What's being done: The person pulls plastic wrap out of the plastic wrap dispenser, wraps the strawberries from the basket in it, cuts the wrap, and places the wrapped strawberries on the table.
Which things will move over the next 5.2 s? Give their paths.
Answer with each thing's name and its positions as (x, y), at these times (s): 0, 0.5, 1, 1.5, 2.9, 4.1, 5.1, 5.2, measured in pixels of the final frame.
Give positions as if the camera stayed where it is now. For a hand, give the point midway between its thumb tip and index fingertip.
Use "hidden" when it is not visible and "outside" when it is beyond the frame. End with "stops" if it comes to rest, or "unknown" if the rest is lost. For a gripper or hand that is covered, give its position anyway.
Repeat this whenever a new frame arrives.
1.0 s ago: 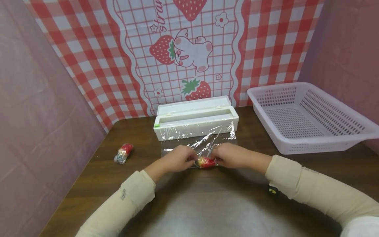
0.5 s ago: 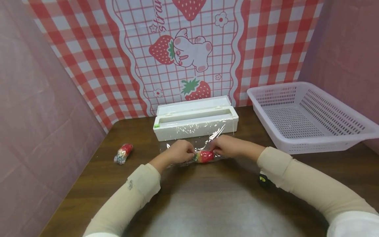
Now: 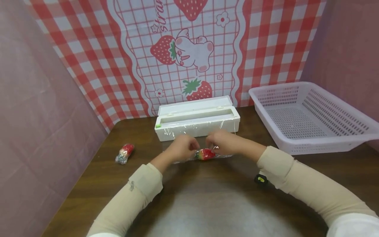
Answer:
red and yellow strawberry: (205, 154) (204, 153) (204, 145) (204, 142) (202, 141) (205, 139) stops
sheet of clear plastic wrap: (200, 140) (201, 140) (200, 136) (200, 141) (193, 142) (214, 136) stops
left hand: (200, 151) (201, 153) (200, 145) (205, 139) (162, 123) (166, 126) (163, 129) (163, 129)
right hand: (214, 148) (214, 152) (211, 143) (213, 139) (211, 141) (167, 126) (160, 131) (160, 131)

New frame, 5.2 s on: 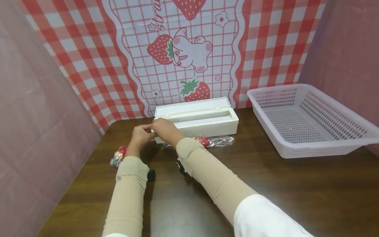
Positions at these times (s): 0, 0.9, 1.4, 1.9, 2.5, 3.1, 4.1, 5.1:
right hand: (157, 133) (162, 130) (168, 128) (172, 128) (175, 128) (176, 128) (178, 127) (181, 127)

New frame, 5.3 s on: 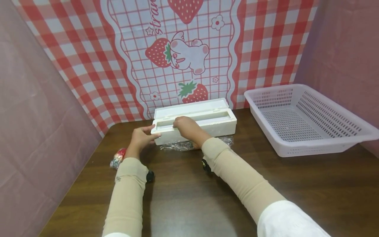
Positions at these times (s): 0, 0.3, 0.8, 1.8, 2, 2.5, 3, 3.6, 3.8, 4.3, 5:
right hand: (182, 127) (183, 127) (186, 127) (193, 126) (193, 126) (194, 125) (195, 125) (196, 125) (198, 124) (199, 124) (203, 124)

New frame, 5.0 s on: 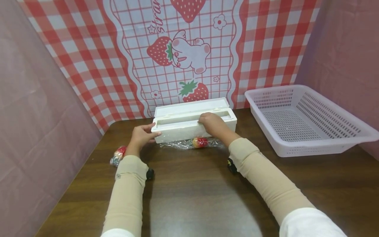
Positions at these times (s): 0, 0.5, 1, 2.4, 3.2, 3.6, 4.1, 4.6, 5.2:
right hand: (204, 123) (206, 122) (209, 122) (213, 122) (215, 122) (217, 122) (217, 122) stops

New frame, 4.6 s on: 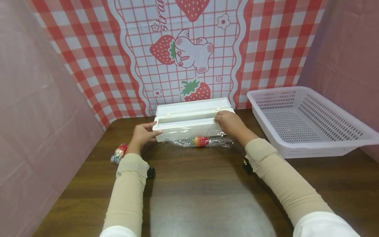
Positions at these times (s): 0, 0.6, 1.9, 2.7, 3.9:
right hand: (220, 121) (222, 121) (229, 120) (232, 119) (237, 119)

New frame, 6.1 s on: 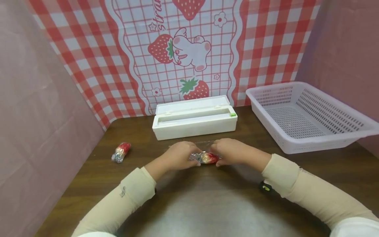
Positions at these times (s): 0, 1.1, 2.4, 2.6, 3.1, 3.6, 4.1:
red and yellow strawberry: (209, 158) (211, 159) (208, 152) (210, 148) (208, 149) (209, 146) (211, 138)
sheet of clear plastic wrap: (203, 155) (204, 158) (203, 153) (205, 149) (202, 150) (202, 147) (205, 138)
left hand: (203, 156) (197, 155) (191, 153) (195, 147) (198, 142) (198, 138) (196, 134)
right hand: (218, 159) (223, 155) (226, 152) (223, 148) (210, 149) (211, 148) (212, 139)

